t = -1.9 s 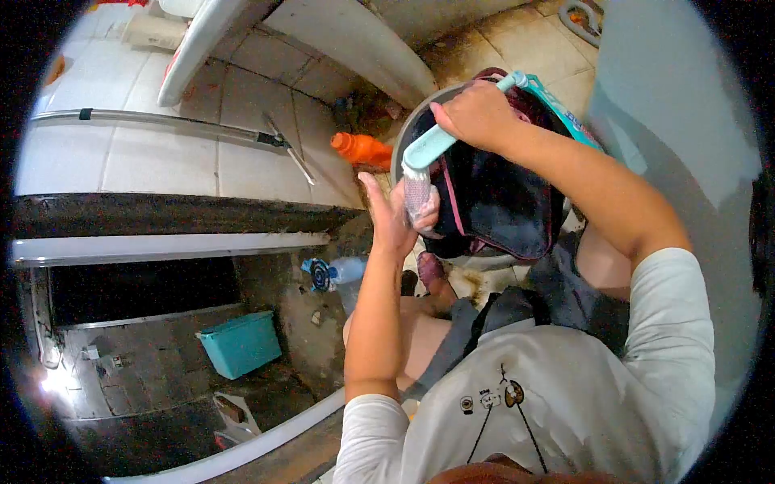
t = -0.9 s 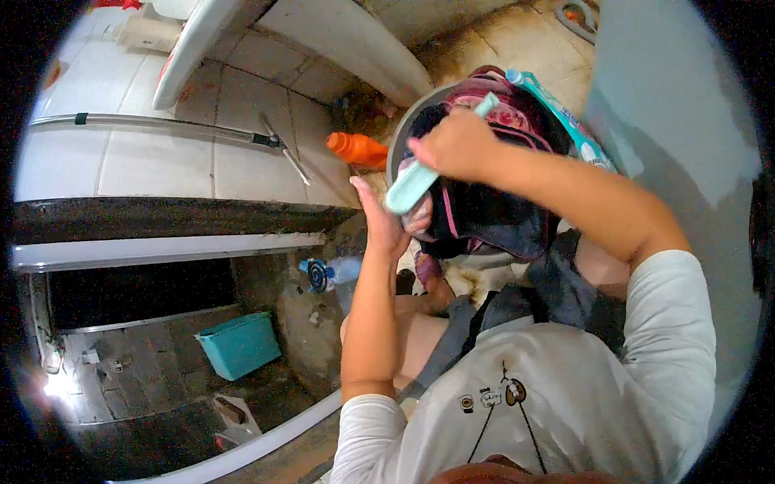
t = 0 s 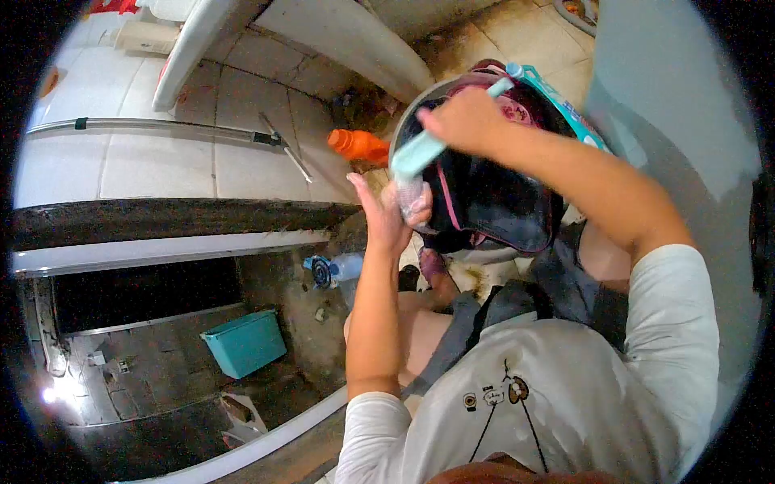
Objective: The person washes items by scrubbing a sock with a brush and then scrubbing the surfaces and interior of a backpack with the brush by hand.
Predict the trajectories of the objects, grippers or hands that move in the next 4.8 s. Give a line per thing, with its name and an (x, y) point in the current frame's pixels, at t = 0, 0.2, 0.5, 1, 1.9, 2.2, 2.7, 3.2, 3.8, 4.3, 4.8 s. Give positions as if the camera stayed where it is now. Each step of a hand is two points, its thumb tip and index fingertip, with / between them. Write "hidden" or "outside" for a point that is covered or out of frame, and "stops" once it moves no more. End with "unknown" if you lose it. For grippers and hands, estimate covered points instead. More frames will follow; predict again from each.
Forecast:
light blue scrub brush: (442, 133) (434, 161) (435, 165) (441, 152) (437, 178) (440, 183) (461, 113) (461, 127) (456, 143) (450, 173) (447, 180)
navy backpack with pink trim: (483, 181) (481, 183) (482, 184) (483, 184) (480, 184) (480, 186) (477, 178) (487, 178) (474, 177) (472, 173) (468, 169)
left hand: (349, 172)/(427, 169) (346, 175)/(429, 168) (349, 172)/(429, 169) (351, 173)/(430, 171) (341, 174)/(419, 158) (347, 170)/(417, 148) (402, 167)/(414, 158) (429, 210)/(415, 223) (388, 184)/(381, 184) (377, 181)/(372, 170) (371, 179)/(377, 173)
right hand: (428, 120)/(448, 122) (419, 147)/(434, 145) (422, 132)/(443, 132) (428, 137)/(449, 137) (418, 178)/(437, 172) (420, 181)/(440, 175) (444, 94)/(469, 96) (441, 112)/(465, 115) (435, 134)/(463, 133) (429, 177)/(454, 170) (428, 180)/(451, 171)

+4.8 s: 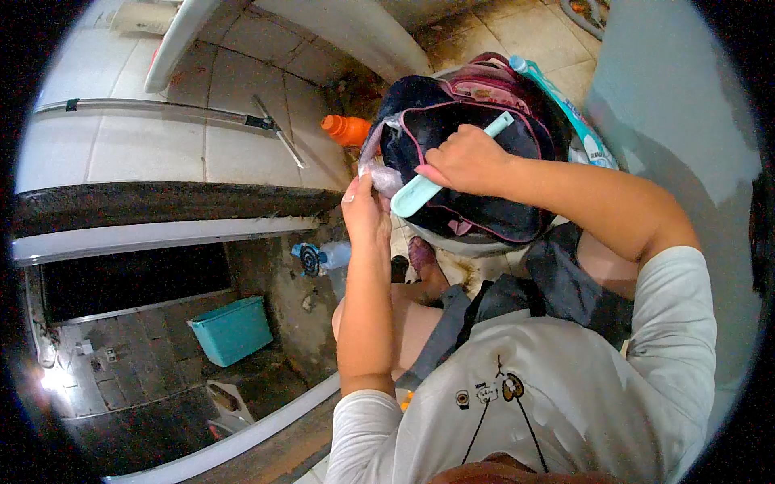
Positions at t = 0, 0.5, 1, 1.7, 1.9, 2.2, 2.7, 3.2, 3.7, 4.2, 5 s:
light blue scrub brush: (444, 172) (438, 144) (428, 174) (447, 119) (443, 159) (445, 158) (445, 160) (450, 128) (458, 110) (449, 126) (445, 157)
navy backpack with pink trim: (466, 162) (474, 163) (474, 165) (484, 167) stops
left hand: (366, 167)/(372, 161) (382, 154)/(401, 148) (393, 157)/(408, 155) (410, 151)/(430, 146) (404, 159)/(424, 154) (408, 156)/(431, 151) (407, 155)/(436, 157) (377, 144)/(446, 154) (376, 144)/(441, 157) (368, 147)/(435, 157) (366, 151)/(432, 152)
right hand: (425, 171)/(449, 164) (424, 137)/(438, 134) (401, 190)/(422, 183) (432, 108)/(450, 108) (418, 168)/(437, 163) (422, 155)/(441, 152) (420, 164)/(441, 160) (429, 123)/(455, 125) (444, 92)/(459, 95) (435, 113)/(455, 112) (429, 145)/(446, 146)

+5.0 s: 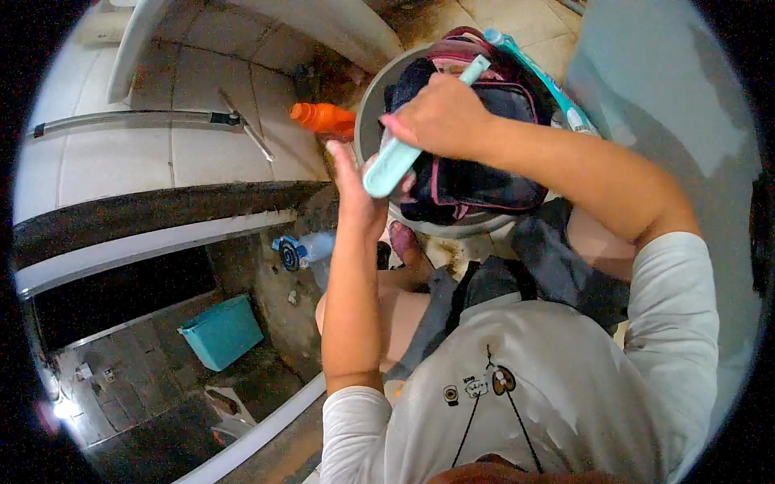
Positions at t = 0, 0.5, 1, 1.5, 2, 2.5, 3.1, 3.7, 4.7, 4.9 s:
light blue scrub brush: (418, 136) (433, 94) (440, 81) (424, 111) (409, 127) (433, 83) (502, 118) (414, 8) (417, 117) (425, 120)
navy backpack with pink trim: (467, 145) (469, 146) (467, 144) (456, 142) (458, 142) (423, 140) (398, 140) (392, 121) (404, 97) (393, 106)
left hand: (329, 135)/(403, 131) (332, 140)/(409, 137) (327, 142)/(403, 142) (310, 142)/(385, 124) (319, 133)/(397, 117) (292, 143)/(303, 141) (255, 173)/(270, 178) (257, 178)/(271, 175) (380, 165)/(355, 133) (402, 167)/(371, 117)
right hand: (399, 124)/(418, 123) (417, 80)/(439, 81) (424, 63)/(435, 60) (407, 96)/(427, 96) (389, 120)/(409, 115) (416, 74)/(437, 73) (487, 134)/(501, 123) (426, 6)/outside (392, 125)/(391, 117) (403, 137)/(400, 128)

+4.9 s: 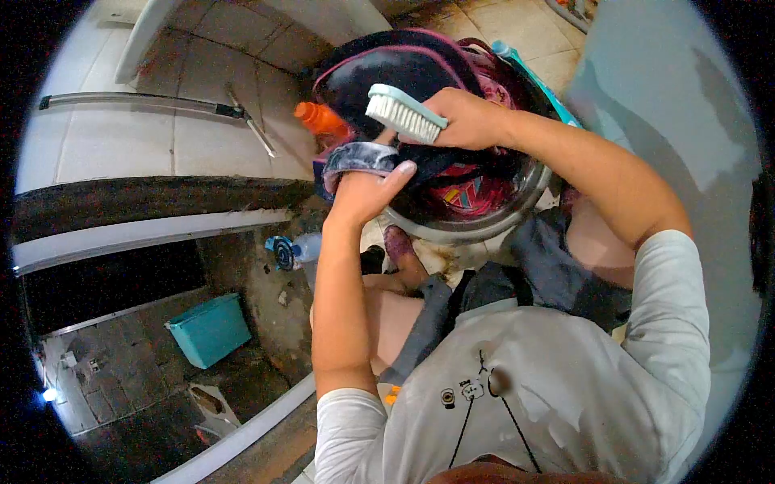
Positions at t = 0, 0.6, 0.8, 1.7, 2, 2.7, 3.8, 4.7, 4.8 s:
light blue scrub brush: (436, 125) (423, 122) (416, 137) (432, 157) (428, 163) (462, 143) (451, 103) (439, 136) (437, 129)
navy backpack with pink trim: (406, 109) (384, 114) (381, 114) (392, 125) (391, 123) (389, 135) (398, 124) (387, 131) (390, 130)
left hand: (410, 169)/(382, 119) (327, 141)/(358, 135) (324, 147)/(355, 142) (356, 164)/(367, 156) (360, 162)/(381, 152) (346, 167)/(347, 172) (336, 153)/(335, 152) (385, 152)/(386, 154) (379, 136)/(388, 141)
right hand: (414, 140)/(411, 131) (401, 117)/(423, 119) (409, 114)/(429, 111) (426, 148)/(429, 142) (422, 152)/(421, 150) (439, 141)/(457, 147) (439, 69)/(435, 103) (420, 124)/(433, 125) (418, 120)/(432, 120)

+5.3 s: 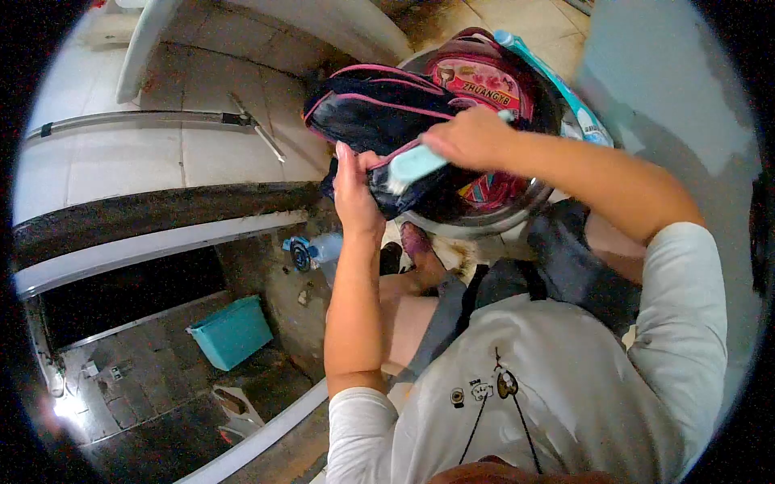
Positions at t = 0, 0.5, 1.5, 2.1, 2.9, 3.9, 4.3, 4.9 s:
light blue scrub brush: (444, 149) (457, 155) (455, 144) (463, 170) (479, 158) (459, 178) (485, 163) (495, 165)
navy backpack with pink trim: (387, 139) (395, 150) (398, 141) (409, 151) (409, 151) (407, 151) (413, 150) (413, 156)
left hand: (335, 146)/(366, 153) (311, 154)/(356, 171) (388, 154)/(385, 160) (382, 155)/(380, 166) (382, 156)/(379, 165) (380, 163)/(378, 171) (392, 162)/(388, 168) (385, 162)/(384, 170)
right hand: (429, 141)/(437, 142) (440, 148)/(462, 154) (445, 135)/(456, 137) (455, 156)/(471, 164) (470, 144)/(492, 154) (449, 161)/(468, 178) (474, 151)/(495, 161) (482, 154)/(503, 163)

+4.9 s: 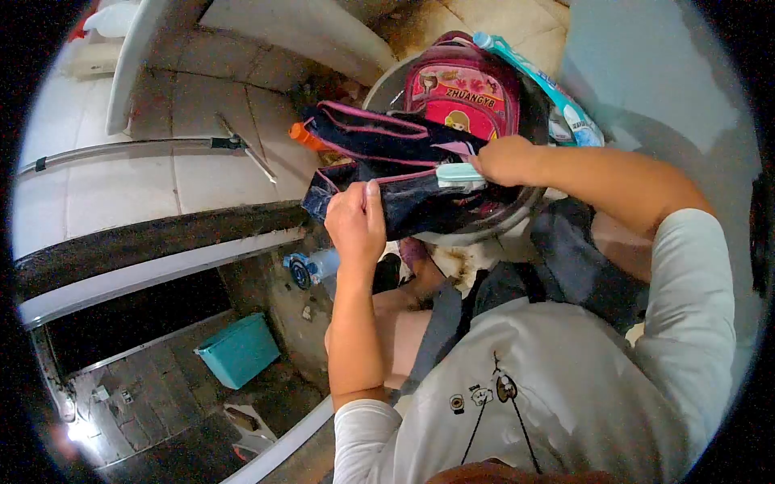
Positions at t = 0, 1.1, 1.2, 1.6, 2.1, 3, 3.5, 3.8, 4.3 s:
light blue scrub brush: (482, 172) (444, 122) (447, 127) (431, 153) (447, 145) (429, 110) (398, 132) (427, 146) (388, 152)
navy backpack with pink trim: (397, 172) (406, 171) (405, 177) (396, 182) (398, 183) (387, 189) (388, 196) (386, 192) (384, 200)
left hand: (370, 181)/(370, 189) (380, 196)/(392, 177) (396, 198)/(397, 182) (371, 142)/(379, 138) (354, 137)/(380, 130) (312, 164)/(345, 143) (306, 169)/(330, 146) (308, 164)/(328, 143) (320, 166)/(345, 144)
right hand: (469, 162)/(491, 169) (435, 135)/(440, 108) (444, 136)/(445, 122) (421, 166)/(422, 145) (433, 136)/(446, 140) (408, 110)/(430, 104) (396, 132)/(407, 123) (418, 145)/(431, 133) (378, 147)/(399, 138)

